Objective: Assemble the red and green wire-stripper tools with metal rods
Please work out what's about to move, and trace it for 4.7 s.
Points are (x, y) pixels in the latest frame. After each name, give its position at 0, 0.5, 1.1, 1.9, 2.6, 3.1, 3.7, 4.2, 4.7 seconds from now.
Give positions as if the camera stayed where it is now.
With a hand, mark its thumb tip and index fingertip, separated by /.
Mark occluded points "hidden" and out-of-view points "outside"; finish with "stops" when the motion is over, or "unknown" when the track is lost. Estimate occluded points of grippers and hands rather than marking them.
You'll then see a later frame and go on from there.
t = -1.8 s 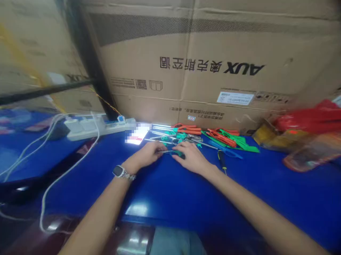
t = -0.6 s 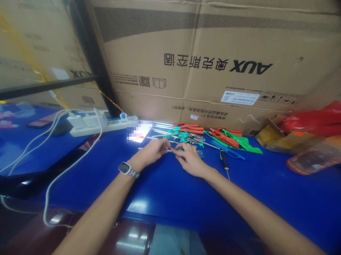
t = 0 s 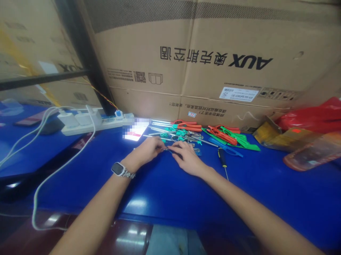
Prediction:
blue plastic handle cover: (231, 151) (231, 151) (231, 151) (231, 151) (221, 144) (236, 143) (212, 129) (186, 136) (182, 150)
left hand: (162, 149)/(165, 152) (163, 151)/(166, 148) (162, 151)/(165, 151) (174, 141)/(174, 143) (210, 144)/(210, 145) (227, 146)/(235, 143) (216, 136)/(210, 128) (171, 125)/(168, 123) (171, 150)/(174, 145)
right hand: (173, 155)/(165, 148) (174, 154)/(168, 147) (174, 155)/(165, 149) (191, 140)/(187, 140) (230, 148)/(223, 143) (232, 146)/(230, 146) (210, 148)/(210, 132) (189, 147)/(183, 135) (186, 155)/(181, 144)

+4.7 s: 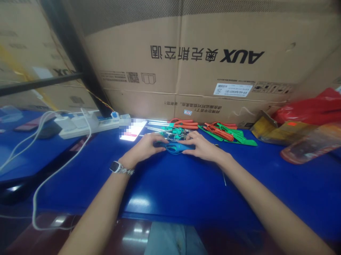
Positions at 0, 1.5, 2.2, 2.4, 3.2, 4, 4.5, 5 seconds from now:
metal rod with blue handle base: (161, 147) (162, 151) (162, 140) (168, 135) (171, 125) (170, 127) (150, 123) (146, 129)
blue plastic handle cover: (176, 148) (170, 152) (176, 142) (180, 138) (179, 146) (167, 158) hidden hidden
left hand: (166, 149)/(169, 143) (166, 153)/(166, 152) (166, 141)/(170, 140) (171, 136)/(174, 135) (174, 119)/(177, 128) (179, 122)/(173, 132) (152, 127)/(147, 135) (148, 131)/(144, 137)
right hand: (182, 153)/(176, 143) (173, 151)/(174, 151) (178, 146)/(176, 144) (181, 143)/(178, 143) (176, 146)/(178, 151) (174, 147)/(176, 157) (178, 140)/(178, 144) (162, 135)/(159, 133)

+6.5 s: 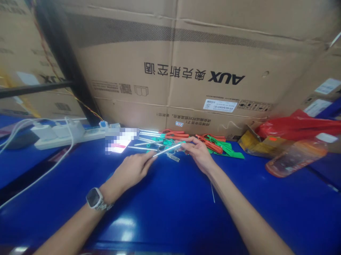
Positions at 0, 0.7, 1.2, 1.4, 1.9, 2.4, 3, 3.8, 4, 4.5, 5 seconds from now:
metal rod with blue handle base: (157, 154) (160, 157) (157, 159) (158, 160) (155, 161) (156, 160) (159, 160) (170, 152) (176, 143) (177, 142) (146, 171)
blue plastic handle cover: hidden (120, 174) hidden hidden hidden (120, 178) (137, 168) (158, 155) (164, 152) (175, 161) (162, 167)
small green plastic collar: (189, 140) (170, 154) (161, 158) (164, 157) (162, 158) (162, 158) (159, 161) (172, 151) (177, 142) (177, 144) (147, 169)
left hand: (155, 158)/(154, 159) (159, 160)/(157, 152) (161, 161)/(161, 159) (162, 161)/(163, 160) (163, 162)/(165, 159) (161, 162)/(161, 163) (159, 164)/(161, 153) (157, 161)/(160, 154) (163, 159)/(162, 161) (141, 141)/(145, 153) (142, 153)/(141, 169)
right hand: (181, 144)/(183, 142) (169, 146)/(172, 156) (161, 147)/(169, 161) (167, 147)/(172, 158) (170, 147)/(173, 155) (167, 149)/(173, 155) (157, 158)/(163, 159) (174, 144)/(177, 149) (169, 149)/(171, 154) (171, 153)/(174, 156) (156, 175)/(163, 168)

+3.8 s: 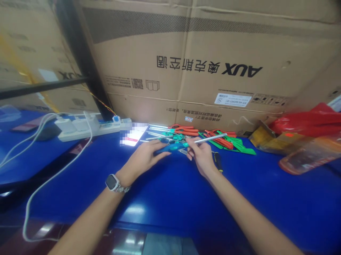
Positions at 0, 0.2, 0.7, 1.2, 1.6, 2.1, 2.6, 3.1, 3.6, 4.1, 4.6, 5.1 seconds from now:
metal rod with blue handle base: (184, 145) (190, 136) (192, 135) (160, 162) (163, 162) (163, 162) (163, 162) (163, 162) (163, 162) (163, 162) (163, 162) (153, 163)
blue plastic handle cover: (168, 149) (174, 146) (185, 155) (171, 161) (180, 160) stops
small green plastic collar: (184, 145) (192, 135) (195, 138) (161, 164) stops
black and yellow screwdriver: (218, 164) (218, 164) (218, 164) (218, 164) (218, 164) (216, 163) (213, 161) (184, 131) (186, 135) (201, 136) (205, 134) (206, 137)
left hand: (170, 153)/(172, 147) (176, 152)/(174, 154) (155, 134)/(158, 146) (158, 145)/(156, 160) (172, 152)/(165, 165) (199, 163)/(198, 157) (198, 164)/(193, 158) (162, 134)/(160, 139) (162, 140)/(164, 139) (174, 149)/(172, 147) (178, 147)/(178, 150) (189, 164)/(189, 159)
right hand: (186, 138)/(189, 142) (182, 142)/(183, 148) (184, 146)/(186, 149) (168, 167)/(174, 160) (197, 149)/(198, 150) (212, 160)/(212, 154) (208, 159)/(211, 154) (175, 132)/(182, 130) (179, 133)/(186, 133) (192, 134)/(199, 133) (194, 132)/(196, 133) (195, 135)/(198, 134)

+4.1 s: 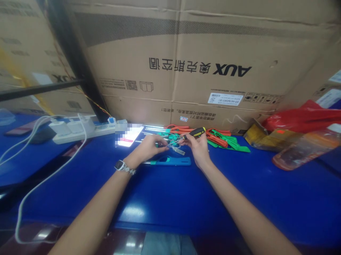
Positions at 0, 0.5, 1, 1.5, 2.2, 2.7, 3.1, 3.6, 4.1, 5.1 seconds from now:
metal rod with blue handle base: (154, 162) (154, 162) (147, 163) (139, 162) (138, 162) (139, 162) (143, 162) stops
black and yellow screwdriver: (193, 135) (197, 133) (199, 137) (193, 138) (186, 137) stops
left hand: (169, 148)/(168, 147) (173, 147)/(173, 150) (184, 164)/(184, 158) (177, 161)/(175, 159) (177, 161)/(176, 158) (179, 160)/(177, 156) (183, 149)/(181, 152) (181, 150)/(184, 153) (183, 151)/(185, 153) (182, 150)/(183, 150)
right hand: (186, 133)/(193, 133) (187, 131)/(190, 132) (188, 134)/(192, 133) (183, 137)/(187, 136) (177, 139)/(179, 134) (173, 140)/(178, 136) (175, 140)/(181, 138) (180, 142)/(182, 141) (177, 143)/(175, 139) (177, 143)/(183, 144)

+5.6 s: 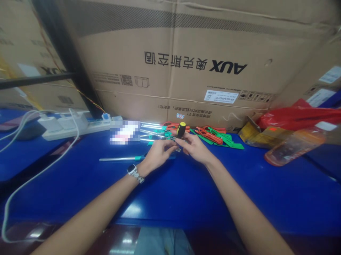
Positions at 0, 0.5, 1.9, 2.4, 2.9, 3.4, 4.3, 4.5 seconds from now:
left hand: (178, 146)/(180, 151) (175, 159)/(173, 154) stops
right hand: (175, 139)/(171, 138) (170, 134)/(176, 135) (176, 136)/(171, 136) (174, 134)/(174, 134) (170, 135)/(177, 135) (171, 136)/(179, 138) (172, 137)/(173, 137) (172, 138)/(176, 139)

